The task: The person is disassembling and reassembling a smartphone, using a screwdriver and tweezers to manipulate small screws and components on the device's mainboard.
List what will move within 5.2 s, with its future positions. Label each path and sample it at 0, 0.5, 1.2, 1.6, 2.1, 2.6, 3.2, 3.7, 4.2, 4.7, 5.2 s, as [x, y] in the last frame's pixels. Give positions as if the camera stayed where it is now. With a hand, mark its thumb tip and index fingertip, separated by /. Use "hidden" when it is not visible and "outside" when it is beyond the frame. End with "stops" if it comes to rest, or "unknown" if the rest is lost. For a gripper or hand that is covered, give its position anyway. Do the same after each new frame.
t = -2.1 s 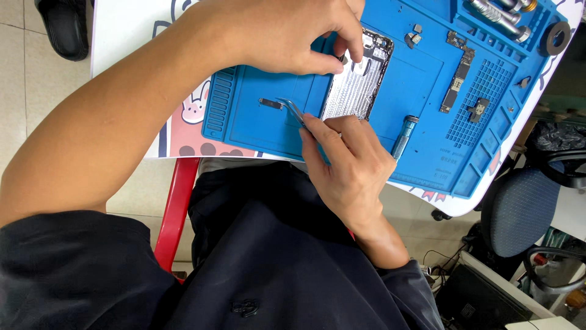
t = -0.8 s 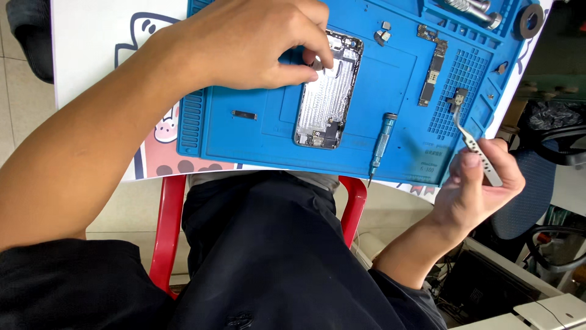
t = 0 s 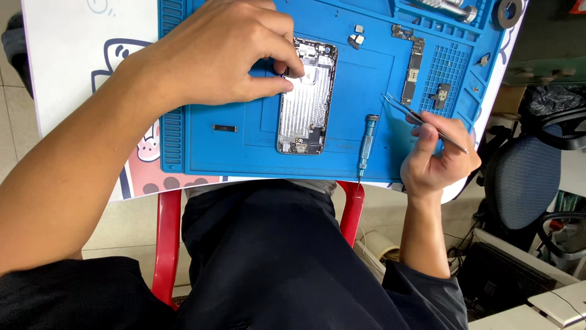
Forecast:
curved metal tweezers: [423, 123] [420, 122] [419, 121] [419, 121] [420, 120] [421, 119] [426, 119] [434, 115] [418, 120] [425, 122] [507, 123]
right hand: [432, 127]/[425, 114] [426, 121]/[418, 114] [424, 121]/[416, 113] [425, 119]/[416, 112] [426, 119]/[416, 112] [427, 119]/[417, 110] [433, 118]/[422, 110] [443, 114]/[434, 106] [426, 119]/[416, 112] [431, 121]/[419, 116] [508, 126]/[513, 118]

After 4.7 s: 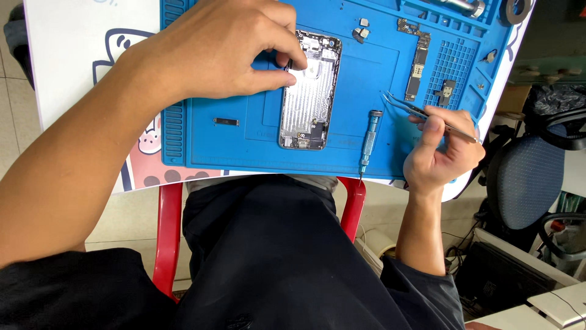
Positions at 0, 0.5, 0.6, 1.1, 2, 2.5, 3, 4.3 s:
curved metal tweezers: [430, 118] [514, 121] [509, 117] [472, 101] [453, 99] stops
blue precision screwdriver: [370, 141] [370, 141] [370, 141] [370, 141] [365, 139] [402, 142] [394, 141] [331, 147]
left hand: [292, 79]/[295, 63] [293, 81]/[294, 65] [292, 81]/[294, 66] [292, 79]/[293, 64] [292, 79]/[291, 68] [293, 81]/[293, 65] [286, 101]/[293, 68] [282, 113]/[296, 65]
right hand: [436, 118]/[424, 113] [515, 124]/[519, 116] [511, 122]/[518, 119] [465, 101]/[470, 109] [364, 144]/[378, 118] [404, 141]/[439, 134] [379, 141]/[433, 137] [320, 146]/[352, 145]

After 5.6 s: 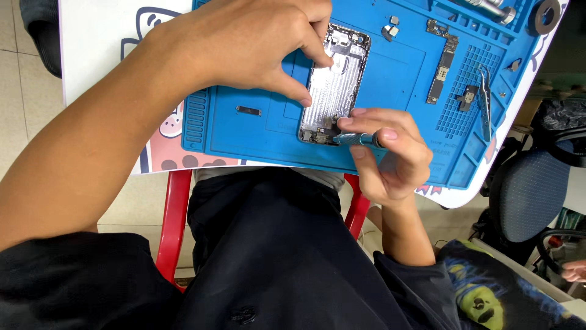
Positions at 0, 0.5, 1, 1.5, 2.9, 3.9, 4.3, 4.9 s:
blue precision screwdriver: [357, 139] [357, 143] [358, 140] [358, 138] [352, 141] [354, 142] [360, 135] [372, 137]
right hand: [358, 141]/[384, 135] [346, 144]/[383, 139] [345, 138]/[383, 134] [359, 139]/[383, 128] [337, 146]/[374, 137] [342, 142]/[380, 135] [356, 137]/[388, 122] [375, 140]/[412, 125]

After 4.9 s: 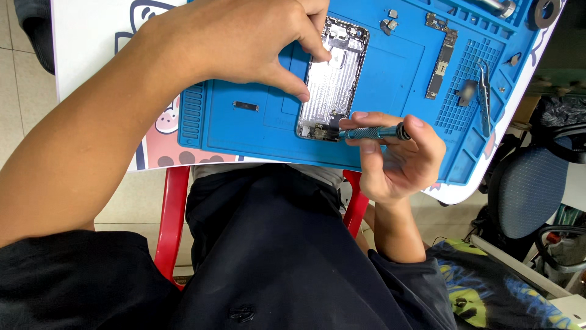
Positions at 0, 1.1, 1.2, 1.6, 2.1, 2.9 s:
blue precision screwdriver: [371, 133] [370, 136] [377, 141] [385, 149] [383, 137] [389, 137]
right hand: [374, 136]/[411, 121] [372, 141]/[410, 125] [378, 145]/[419, 130] [383, 153]/[423, 139] [381, 143]/[419, 122] [385, 139]/[426, 121]

